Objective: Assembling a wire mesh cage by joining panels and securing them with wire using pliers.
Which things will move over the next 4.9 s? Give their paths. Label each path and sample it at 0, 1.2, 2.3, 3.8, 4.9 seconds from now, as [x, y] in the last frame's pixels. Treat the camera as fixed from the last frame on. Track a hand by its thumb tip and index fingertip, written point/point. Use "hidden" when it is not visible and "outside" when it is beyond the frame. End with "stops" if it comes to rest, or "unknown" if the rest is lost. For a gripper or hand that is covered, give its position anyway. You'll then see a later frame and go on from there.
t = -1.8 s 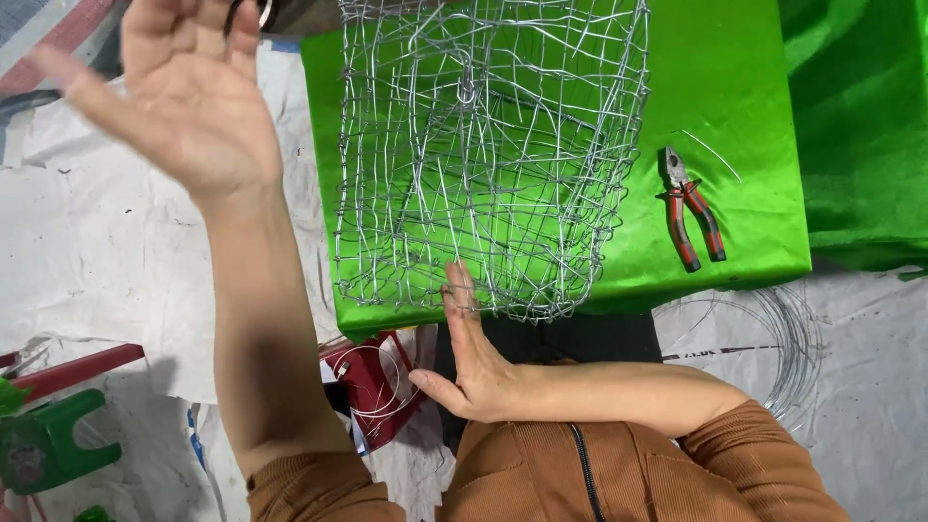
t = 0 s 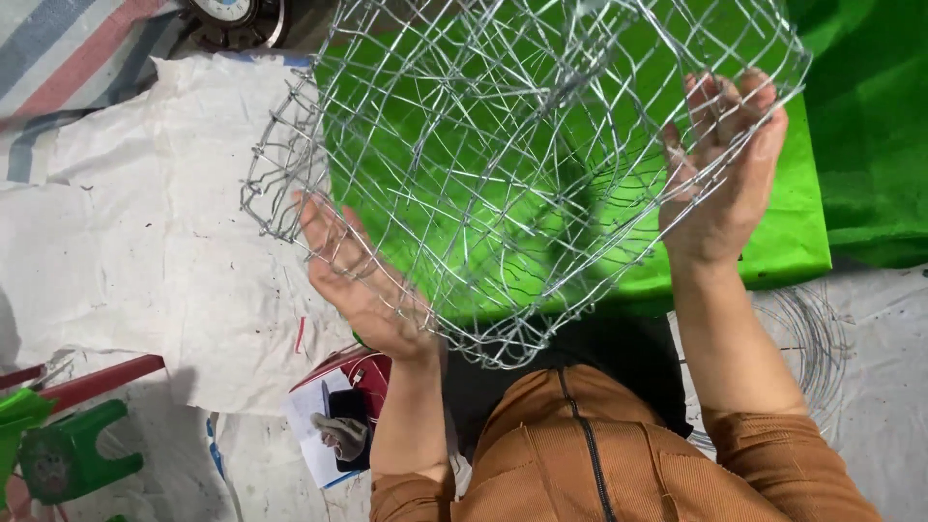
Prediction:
left hand: [297, 282]/[303, 216] [416, 272]/[339, 202] stops
right hand: [762, 133]/[738, 86] [734, 198]/[762, 160] [586, 164]/[606, 166] [603, 166]/[606, 179] [594, 201]/[567, 220]

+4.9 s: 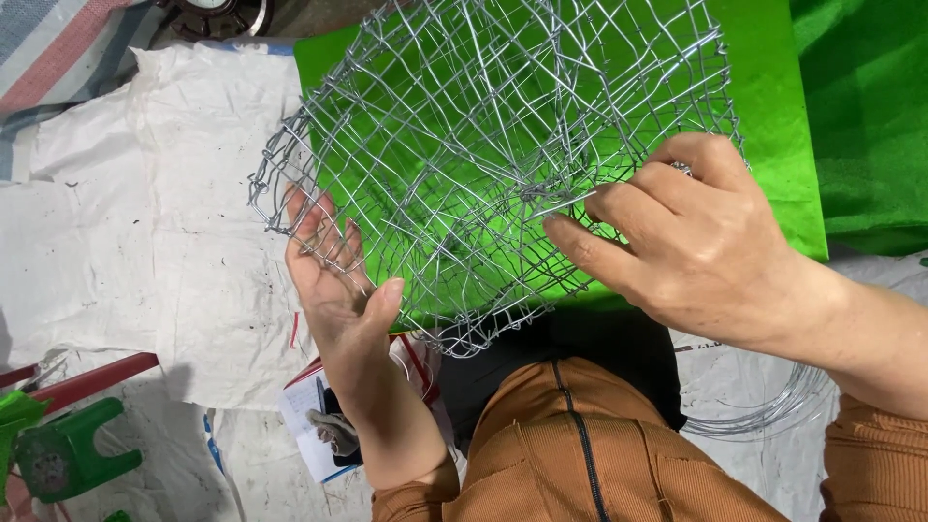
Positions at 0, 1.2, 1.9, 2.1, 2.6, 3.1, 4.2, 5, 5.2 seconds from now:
wire mesh cage: [500, 157] [507, 156] [500, 152] [502, 156] [501, 149] [505, 152] [545, 141] [544, 116] [541, 120]
left hand: [398, 280]/[320, 213] [398, 283]/[322, 211] [393, 279]/[308, 208] [393, 281]/[310, 207] [389, 281]/[308, 209] [389, 277]/[311, 206] [291, 233]/[257, 154] [352, 167]/[332, 125] [353, 174]/[326, 133]
right hand: [589, 207]/[560, 226] [562, 204]/[570, 231] [730, 190]/[751, 169] [695, 223]/[717, 203] [720, 147]/[735, 132] [726, 148]/[731, 146] [920, 257]/[862, 104] [783, 163]/[747, 88] [754, 167]/[743, 92]

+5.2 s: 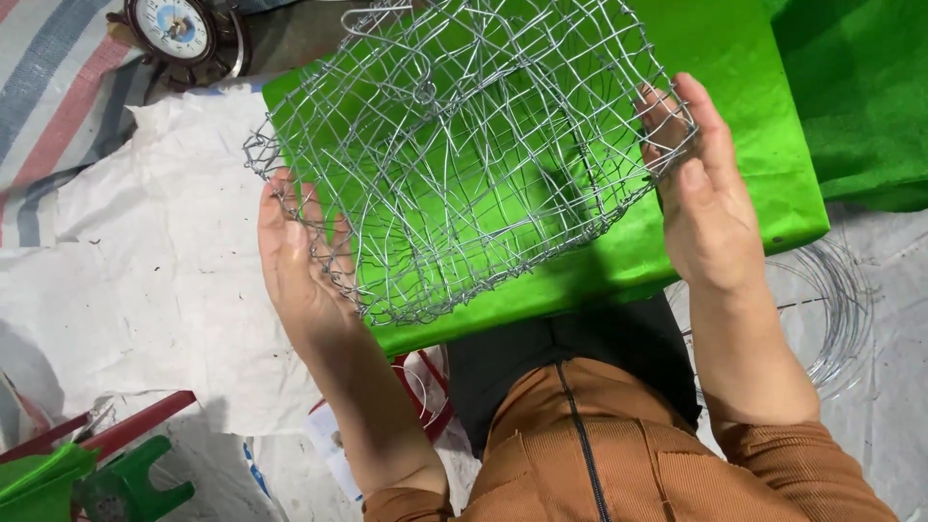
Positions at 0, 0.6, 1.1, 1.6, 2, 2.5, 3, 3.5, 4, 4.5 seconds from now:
wire mesh cage: [467, 149] [466, 156] [466, 156] [466, 156] [466, 156] [466, 156] [465, 154] [441, 160] [426, 165] [431, 167]
short piece of wire: [708, 133] [708, 133] hidden hidden hidden [745, 100] [622, 181] [445, 168] [368, 183] [379, 194]
left hand: [297, 226]/[274, 186] [356, 298]/[252, 257] [382, 288]/[323, 241] [384, 293]/[335, 239] [384, 293]/[339, 238] [418, 303]/[355, 267] [483, 294]/[444, 259] [478, 294]/[458, 262] stops
right hand: [691, 165]/[681, 83] [738, 147]/[746, 133] [691, 127]/[704, 119] [703, 120]/[714, 122] [741, 134]/[710, 111] [764, 95]/[756, 94] [674, 139]/[672, 132] [524, 106]/[511, 122] [478, 105]/[475, 135] [485, 111]/[502, 155]

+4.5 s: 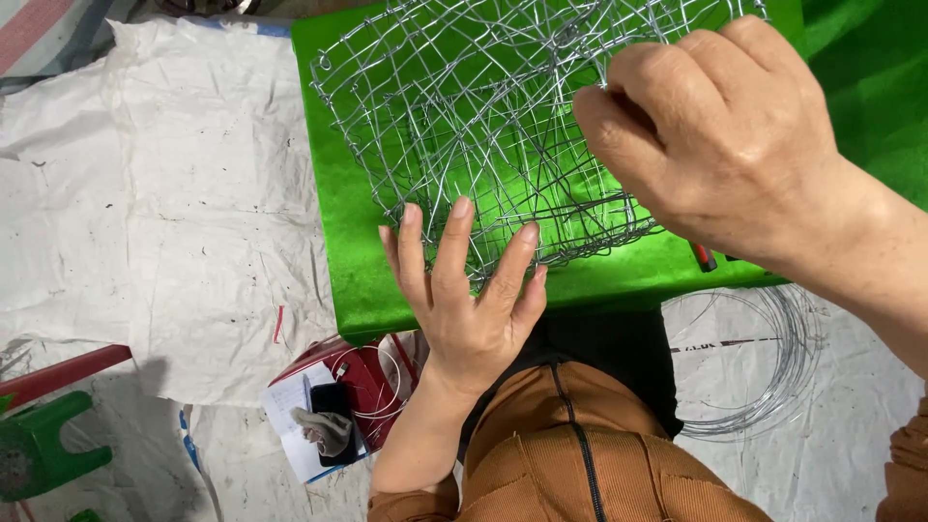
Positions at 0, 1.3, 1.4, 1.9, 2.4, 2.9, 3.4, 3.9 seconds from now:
wire mesh cage: [525, 119] [544, 121] [543, 121] [575, 126] stops
red and black pliers: [705, 252] [705, 252] [705, 252] [705, 252] [705, 252] [705, 252] [702, 194] [700, 193]
short piece of wire: [573, 99] [633, 111] [646, 108] [708, 174] [626, 358] [540, 293] [563, 106] [530, 88]
left hand: [541, 267]/[536, 231] [537, 266]/[528, 233] [537, 263]/[527, 230] [585, 308]/[561, 275] [651, 369]/[660, 351] [533, 295]/[540, 294] [542, 123]/[565, 100] [489, 113]/[528, 77]
right hand: [618, 62]/[623, 113] [663, 88]/[669, 115] [677, 90]/[678, 109] [731, 182]/[728, 160] [651, 362]/[671, 342] [780, 231]/[798, 229] [688, 222]/[715, 199] [681, 221]/[710, 187]

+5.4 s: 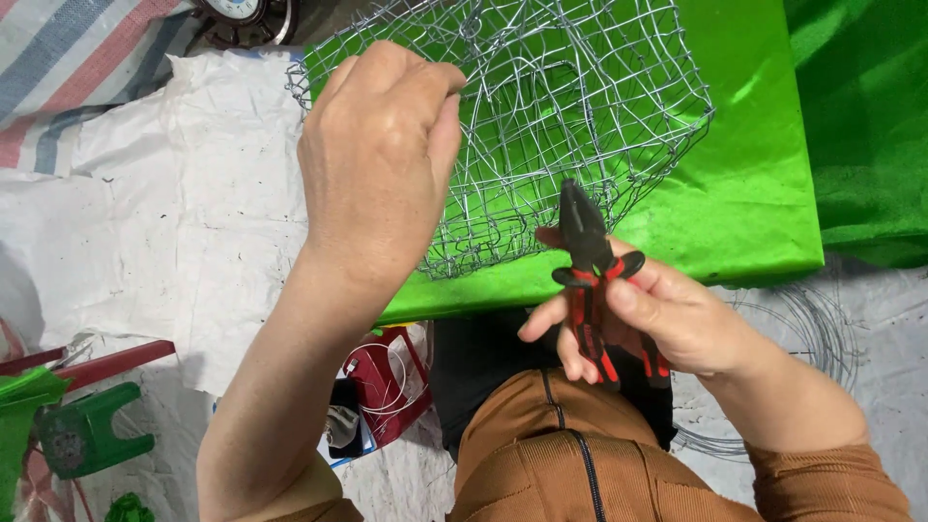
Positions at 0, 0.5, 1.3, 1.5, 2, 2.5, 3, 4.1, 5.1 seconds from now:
red and black pliers: [599, 276] [688, 272] [633, 253] [589, 240] [518, 263] [503, 275] [521, 290] [586, 251] [552, 283]
short piece of wire: [465, 84] [461, 86] [465, 124] [473, 129] [458, 127] [471, 147] [480, 149] [552, 164] [542, 185]
left hand: [447, 97]/[455, 80] [443, 93]/[450, 78] [451, 123]/[465, 111] [457, 134]/[476, 122] [452, 154]/[459, 134] [461, 176]/[467, 165] [469, 177]/[491, 153] [517, 165]/[539, 165] [486, 217]/[535, 192]
right hand: [622, 287]/[549, 233] [692, 286]/[638, 302] [625, 278]/[581, 285] [579, 261]/[542, 286] [535, 286]/[486, 318] [530, 298]/[476, 349] [522, 329]/[476, 341] [582, 265]/[528, 314] [583, 313]/[528, 348]

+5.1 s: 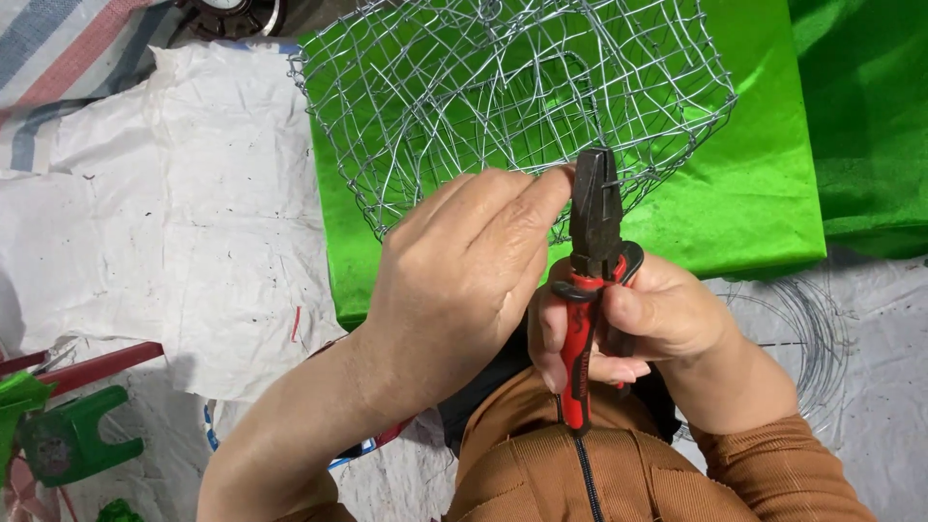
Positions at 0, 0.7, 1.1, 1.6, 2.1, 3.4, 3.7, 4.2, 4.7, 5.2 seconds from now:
red and black pliers: [596, 276] [602, 292] [607, 298] [609, 301] [664, 341] [702, 181] [690, 184] [689, 181] [667, 163] [667, 163]
short piece of wire: [571, 174] [571, 199] [577, 214] [567, 212] hidden [216, 315] [274, 294] [367, 325] [655, 321] [649, 215]
left hand: [511, 208]/[566, 181] [555, 213]/[564, 191] [550, 216]/[572, 185] [530, 224]/[556, 189] [566, 223]/[543, 184] [211, 325]/[212, 310] [263, 306]/[261, 291] [360, 329]/[361, 316] [611, 340]/[633, 323] [579, 330]/[583, 283]
right hand: [616, 307]/[553, 345] [606, 319]/[568, 349] [595, 325]/[555, 342] [599, 322]/[551, 332] [670, 345]/[550, 359] [688, 186]/[720, 174] [675, 184]/[712, 200] [691, 191]/[719, 186] [719, 321]/[722, 268] [668, 217]/[683, 188]

